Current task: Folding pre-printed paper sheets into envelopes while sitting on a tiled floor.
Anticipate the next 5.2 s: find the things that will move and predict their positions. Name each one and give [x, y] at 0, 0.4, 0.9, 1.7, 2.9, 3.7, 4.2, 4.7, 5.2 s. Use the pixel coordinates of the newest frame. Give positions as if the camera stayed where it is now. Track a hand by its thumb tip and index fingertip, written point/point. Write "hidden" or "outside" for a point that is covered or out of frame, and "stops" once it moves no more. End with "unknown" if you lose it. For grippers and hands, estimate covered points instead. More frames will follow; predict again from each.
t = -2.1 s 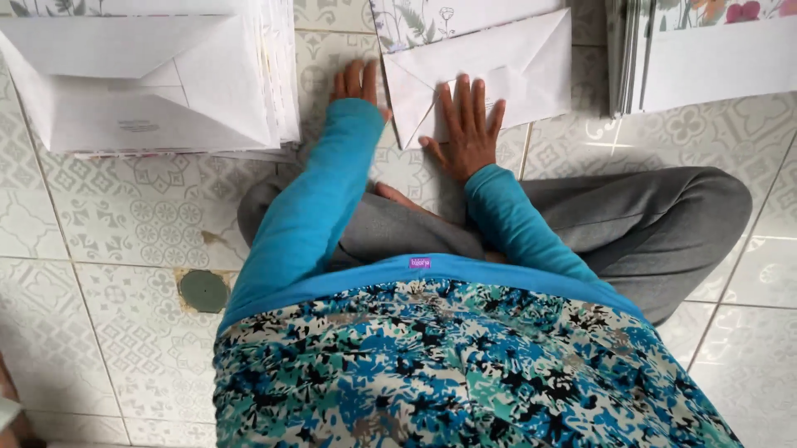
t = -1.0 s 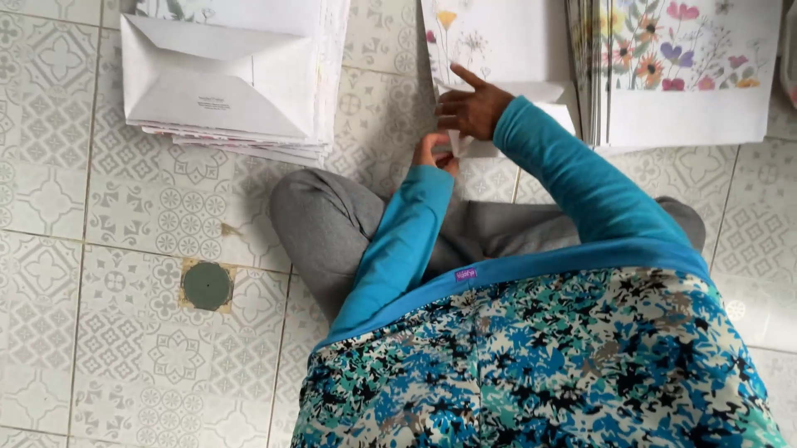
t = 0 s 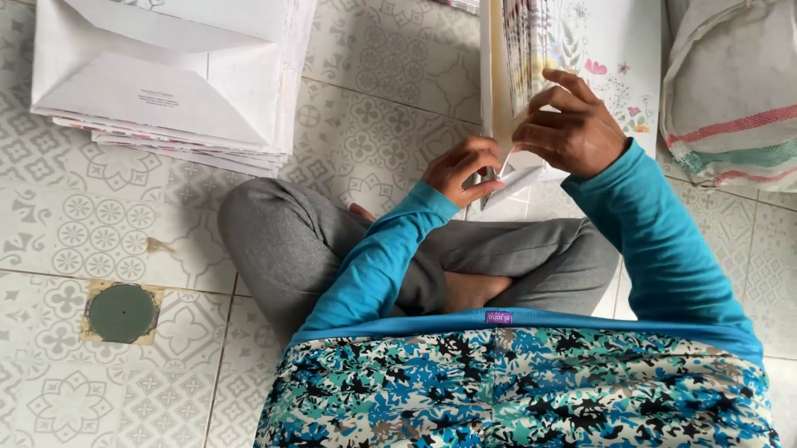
white floral paper bag with folded base: [503, 102] [520, 123] [522, 124] [527, 120] [467, 89] [426, 103] [430, 128] [435, 136] [453, 117]
left hand: [501, 184]/[496, 169] [507, 201]/[513, 198] [510, 192]/[518, 200] [492, 172]/[494, 174] [410, 142]/[403, 146] [373, 176]/[383, 140] [357, 186]/[388, 144] [362, 193]/[390, 151] [372, 160]/[380, 132]
right hand: [520, 142]/[519, 129] [538, 174]/[537, 163] [534, 177]/[529, 168] [499, 182]/[498, 178] [451, 95]/[450, 63] [440, 181]/[442, 144] [404, 181]/[406, 151] [377, 175]/[404, 135] [469, 166]/[485, 145]

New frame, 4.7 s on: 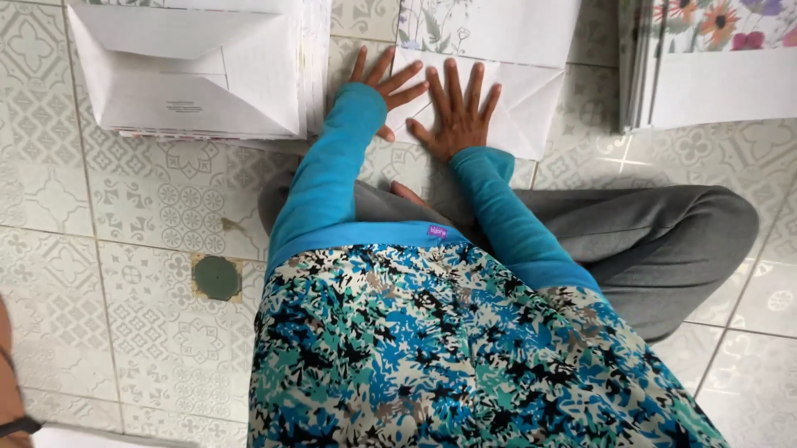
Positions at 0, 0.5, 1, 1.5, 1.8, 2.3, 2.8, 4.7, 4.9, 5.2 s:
white floral paper bag with folded base: [482, 57] [507, 28] outside outside outside outside outside outside stops
white floral paper bag sleeve: [726, 44] [726, 44] [726, 44] [726, 44] [726, 44] [726, 44] [726, 44] hidden hidden [442, 77]
left hand: [393, 140]/[424, 82] [406, 93]/[416, 53] [436, 45]/[382, 0] [306, 26]/outside [32, 33]/outside outside [101, 63]/[28, 8] outside [404, 430]/[426, 400] [427, 363]/[363, 340]
right hand: [404, 121]/[433, 67] [527, 102]/[556, 67] [518, 62]/[592, 42] [454, 82]/[543, 20] outside [166, 32]/outside [112, 94]/outside unknown

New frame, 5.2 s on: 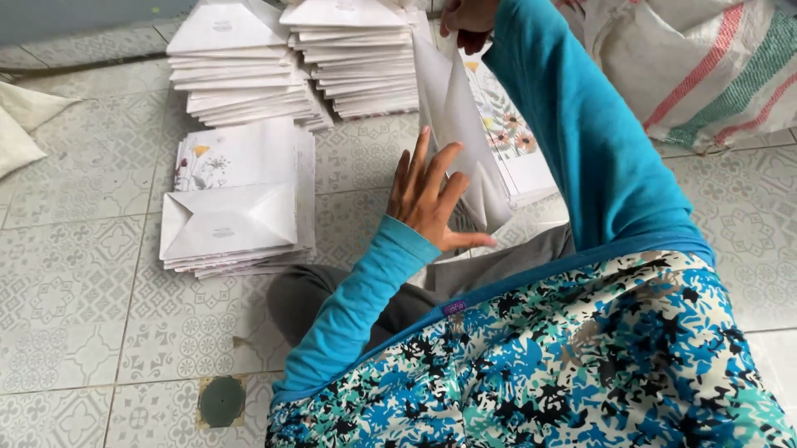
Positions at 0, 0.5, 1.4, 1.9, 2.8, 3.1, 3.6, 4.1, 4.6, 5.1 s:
white floral paper bag sleeve: [461, 137] [442, 153] [426, 169] [427, 162] [431, 161] [417, 162] [419, 166] [420, 167] [424, 163] [417, 157]
left hand: [494, 237]/[458, 191] [419, 201]/[409, 187] [367, 201]/[362, 187] [365, 183]/[362, 153] [390, 221]/[384, 178] [396, 232]/[398, 177] [395, 227]/[390, 195] [394, 219]/[393, 208] [405, 205]/[410, 205] [387, 202]/[396, 200]
right hand: [439, 27]/[438, 34] [461, 188]/[440, 124] [455, 189]/[444, 191] [457, 170]/[445, 157] [465, 160]/[423, 132] [441, 216]/[416, 162] [437, 216]/[422, 164] [447, 200]/[436, 197] [438, 204]/[432, 197] [473, 154]/[440, 148]

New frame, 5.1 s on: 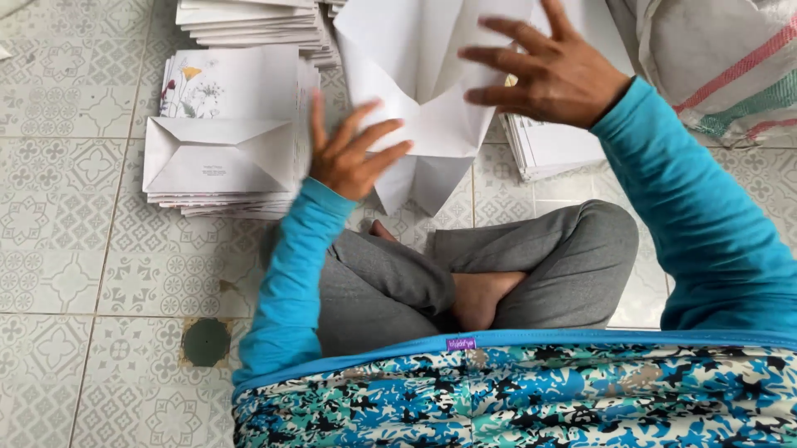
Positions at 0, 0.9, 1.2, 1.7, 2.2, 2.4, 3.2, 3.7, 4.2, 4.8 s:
white floral paper bag sleeve: [430, 97] [427, 88] [419, 85] [419, 81] [466, 89] [491, 127] [492, 162] [466, 61] [470, 75] [487, 82]
left hand: [396, 146]/[407, 144] [457, 172]/[448, 134] [441, 155]/[446, 144] [447, 155]/[450, 147] [378, 92]/[374, 111] [402, 103]/[399, 119] [429, 105]/[429, 95] [448, 176]/[440, 72] [425, 115]/[441, 56] [423, 93]/[416, 73]
right hand: [502, 100]/[467, 88] [485, 118]/[479, 93] [480, 137]/[474, 109] [477, 141]/[472, 128] [522, 159]/[504, 123] [488, 90]/[477, 35] [479, 75]/[480, 67] outside [498, 111]/[458, 55] [541, 105]/[532, 88]

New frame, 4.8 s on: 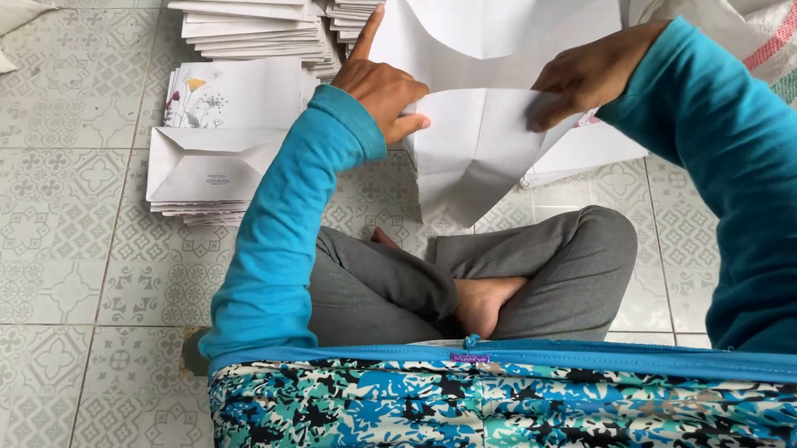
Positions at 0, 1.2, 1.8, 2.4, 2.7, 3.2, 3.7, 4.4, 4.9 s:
white floral paper bag sleeve: [486, 100] [493, 102] [493, 99] [502, 100] [481, 105] [473, 98] [458, 89] [460, 94] [491, 159]
left hand: [423, 110]/[417, 90] [439, 158]/[450, 139] [443, 156]/[434, 155] [463, 143]/[466, 151] [439, 148]/[439, 153] [483, 158]/[493, 159] [491, 161]/[496, 142] [392, 86]/[359, 81] [432, 113]/[432, 107]
right hand: [538, 123]/[529, 106] [497, 167]/[470, 134] [497, 154]/[481, 144] [481, 157]/[481, 155] [532, 168]/[505, 130] [547, 135]/[528, 103] [518, 145]/[518, 119] [543, 137]/[532, 120] [478, 86]/[471, 62]

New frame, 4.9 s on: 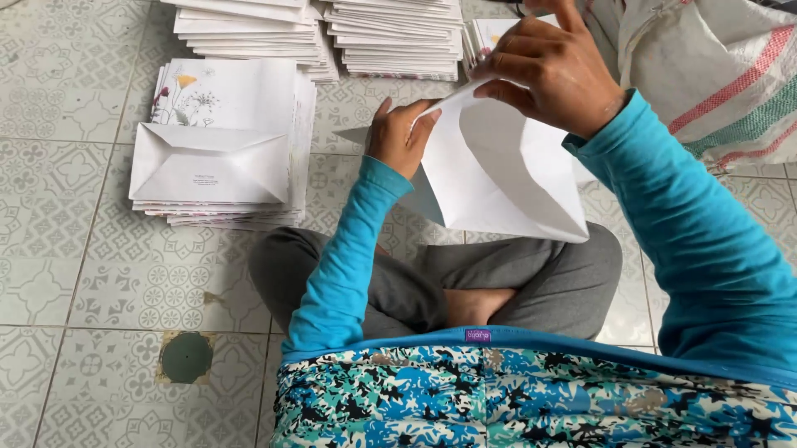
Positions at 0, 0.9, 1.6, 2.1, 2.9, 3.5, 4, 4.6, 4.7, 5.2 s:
white floral paper bag sleeve: [492, 162] [477, 177] [436, 180] [429, 187] [437, 197] [439, 190] [433, 198] [433, 213] [434, 209] [434, 206]
left hand: [435, 114]/[434, 108] [408, 110]/[409, 102] [370, 222]/[385, 190] [365, 226]/[370, 190] [382, 222]/[379, 231] [405, 206]/[397, 215] [390, 228]/[386, 223] [394, 238]/[392, 229] [398, 230]/[386, 225] [414, 229]/[410, 204]
right hand: [483, 89]/[477, 65] [557, 138]/[531, 54] [483, 213]/[488, 189] [483, 217]/[476, 204] [496, 207]/[481, 205] [500, 201]/[489, 198] [489, 220]/[482, 210] [478, 228]/[482, 219] [476, 220]/[484, 210] [460, 225]/[464, 202]

